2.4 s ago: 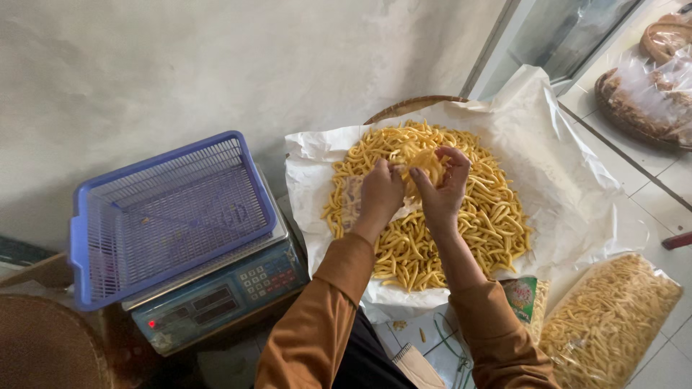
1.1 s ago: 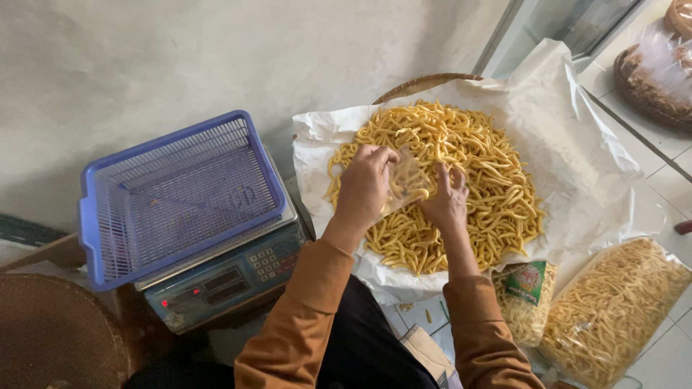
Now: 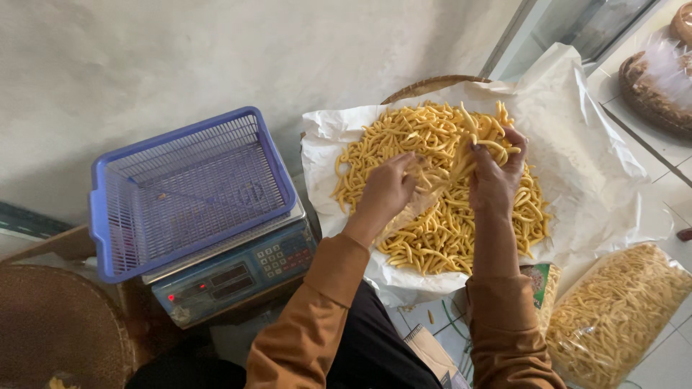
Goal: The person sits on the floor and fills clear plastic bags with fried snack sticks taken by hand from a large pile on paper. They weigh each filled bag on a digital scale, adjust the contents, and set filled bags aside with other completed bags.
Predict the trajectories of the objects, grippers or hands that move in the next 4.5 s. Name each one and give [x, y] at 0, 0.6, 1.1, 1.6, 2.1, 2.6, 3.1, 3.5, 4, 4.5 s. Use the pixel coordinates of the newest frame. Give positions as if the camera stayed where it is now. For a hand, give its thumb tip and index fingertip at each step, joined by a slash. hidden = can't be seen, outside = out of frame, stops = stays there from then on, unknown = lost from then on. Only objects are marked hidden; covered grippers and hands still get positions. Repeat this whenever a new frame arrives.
clear plastic snack bag: [416, 194] [417, 197] [404, 194] [385, 197] [403, 195] [409, 197] [424, 199] [425, 203] [424, 198] [418, 198]
handful of yellow snack sticks: [487, 135] [433, 157] hidden hidden hidden hidden hidden hidden hidden hidden
handful of yellow snack sticks: hidden hidden hidden hidden hidden [441, 196] [493, 169] [446, 159] [435, 172] hidden
left hand: [409, 176]/[411, 153] [414, 171]/[413, 151] [395, 173]/[401, 153] [367, 185]/[369, 156] [388, 181]/[391, 155] [398, 180]/[396, 150] [419, 180]/[420, 150] [420, 178]/[417, 151] [412, 176]/[411, 150] [412, 170]/[411, 143]
right hand: [477, 145]/[502, 131] [427, 173]/[448, 140] [475, 162]/[479, 156] [406, 222]/[449, 183] [402, 228]/[424, 189] [426, 207]/[438, 187] [495, 162]/[507, 151] [449, 160]/[466, 139] [467, 158]/[466, 141] [435, 203]/[430, 184]

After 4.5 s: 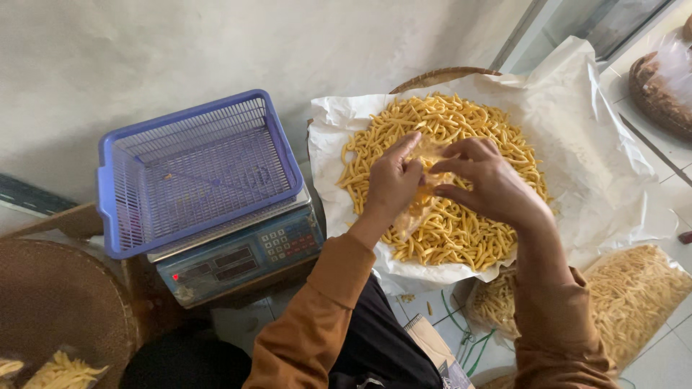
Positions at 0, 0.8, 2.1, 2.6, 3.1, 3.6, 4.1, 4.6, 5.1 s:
clear plastic snack bag: [423, 188] [415, 158] [415, 191] [397, 190] [411, 200] [409, 195] [419, 191] [413, 204] [419, 193]
handful of yellow snack sticks: hidden hidden hidden hidden hidden [441, 202] [491, 142] [430, 167] [428, 167]
left hand: [418, 159]/[418, 132] [344, 181]/[381, 172] [388, 147]/[381, 143] [383, 160]/[372, 167] [396, 175]/[386, 180] [397, 172]/[389, 175] [409, 159]/[403, 163] [402, 161]/[411, 130] [403, 159]/[413, 148]
right hand: [440, 192]/[436, 173] [444, 150]/[445, 150] [427, 190]/[425, 190] [423, 219]/[431, 209] [411, 239]/[434, 194] [424, 211]/[438, 189] [474, 161]/[494, 133] [429, 192]/[425, 157] [434, 167]/[436, 151]

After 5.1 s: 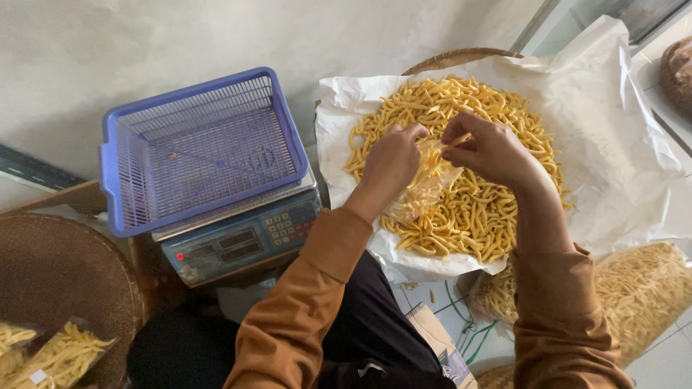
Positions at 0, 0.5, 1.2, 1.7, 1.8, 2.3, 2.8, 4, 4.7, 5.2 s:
clear plastic snack bag: [428, 182] [419, 176] [404, 179] [410, 177] [414, 177] [406, 191] [408, 190] [409, 166] [377, 172] [189, 114]
few yellow snack sticks: hidden hidden [450, 195] [487, 154] [488, 139] [407, 153] [417, 169] hidden hidden hidden
left hand: [413, 145]/[424, 134] [405, 141]/[405, 139] [386, 143]/[384, 141] [396, 146]/[395, 145] [400, 145]/[398, 145] [399, 145]/[405, 133] [403, 144]/[406, 140] [404, 206]/[379, 127] [376, 227]/[362, 155] [91, 280]/[74, 269]
right hand: [445, 155]/[448, 138] [495, 140]/[491, 137] [445, 216]/[440, 194] [482, 164]/[486, 152] [489, 146]/[495, 134] [418, 168]/[415, 159] [419, 178]/[409, 156] [423, 148]/[425, 140] [399, 160]/[401, 154] [228, 74]/[214, 76]

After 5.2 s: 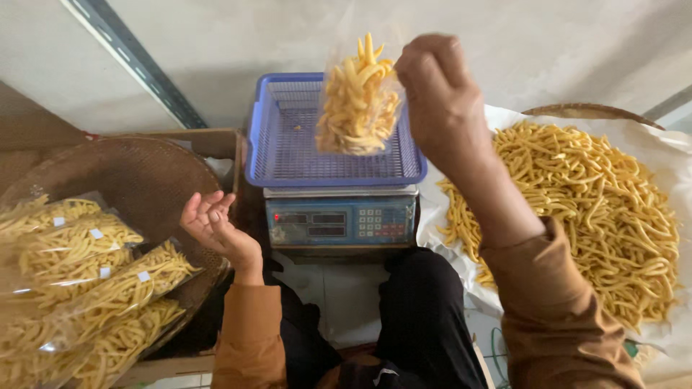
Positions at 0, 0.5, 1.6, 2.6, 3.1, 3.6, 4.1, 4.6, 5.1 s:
clear plastic snack bag: [359, 97] [334, 157] [335, 154] [125, 165] [89, 236] [120, 218] stops
left hand: [210, 211]/[197, 196] [198, 218]/[196, 208] [289, 204]/[263, 180] [50, 156]/[46, 160] [77, 240]/[74, 242] unknown
right hand: [410, 73]/[401, 72] [377, 186]/[349, 168] [517, 249]/[538, 235] [463, 236]/[462, 235] [456, 236]/[457, 236] [468, 252]/[471, 250] [568, 345]/[575, 351] [496, 310]/[511, 300] [503, 318]/[510, 310]

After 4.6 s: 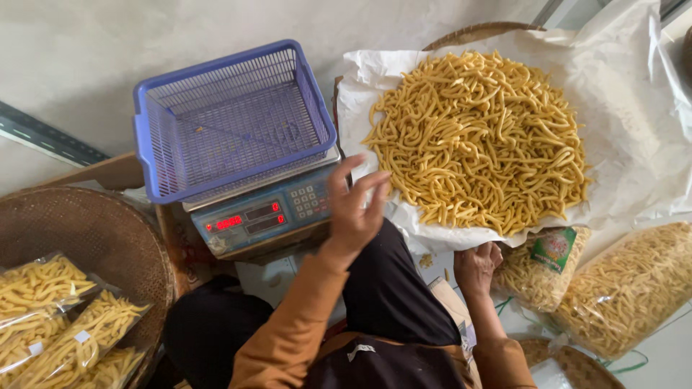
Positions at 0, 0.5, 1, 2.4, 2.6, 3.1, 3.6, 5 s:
clear plastic bag: hidden hidden hidden hidden hidden hidden [515, 256] [466, 212]
left hand: [381, 183]/[379, 174] [422, 173]/[421, 168] [422, 179]/[421, 174] [430, 184]/[431, 180] [431, 184]/[431, 180] [432, 185]/[432, 182] [437, 187]/[436, 183] [436, 190]/[440, 197]
right hand: [456, 242]/[465, 229] [463, 248]/[467, 238] [441, 246]/[460, 225] [460, 247]/[457, 238] [461, 244]/[458, 234] [456, 241]/[460, 239] [522, 234]/[532, 234] [454, 145]/[462, 153]

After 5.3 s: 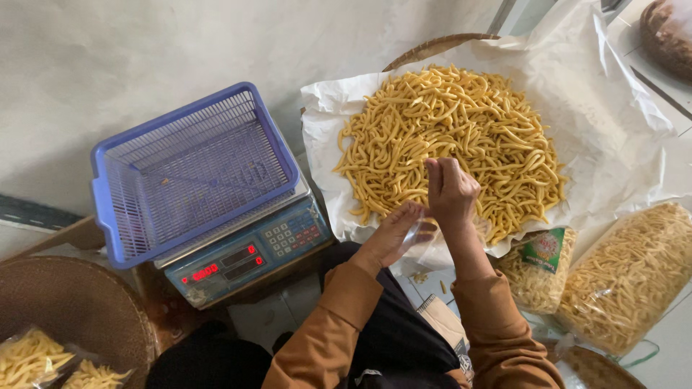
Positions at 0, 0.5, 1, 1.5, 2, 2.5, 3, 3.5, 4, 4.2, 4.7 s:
clear plastic bag: [446, 232] [442, 232] [436, 229] [475, 213] [425, 205] [402, 195] [454, 221] [422, 237] [420, 230] [416, 219] [394, 192]
left hand: [413, 206]/[425, 212] [412, 207]/[427, 211] [417, 210]/[428, 213] [434, 236]/[436, 219] [412, 249]/[419, 222] [428, 253]/[433, 224] [463, 314]/[464, 276] [348, 193]/[354, 172] [382, 199]/[364, 173] [374, 182]/[357, 171] [330, 178]/[341, 174]
right hand: [430, 160]/[437, 169] [428, 160]/[435, 168] [435, 157]/[440, 164] [415, 177]/[428, 186] [413, 292]/[425, 280] [428, 258]/[432, 226] [475, 205]/[458, 174] [390, 237]/[382, 205] [385, 242]/[372, 205] [385, 228]/[374, 195] [576, 158]/[590, 155]

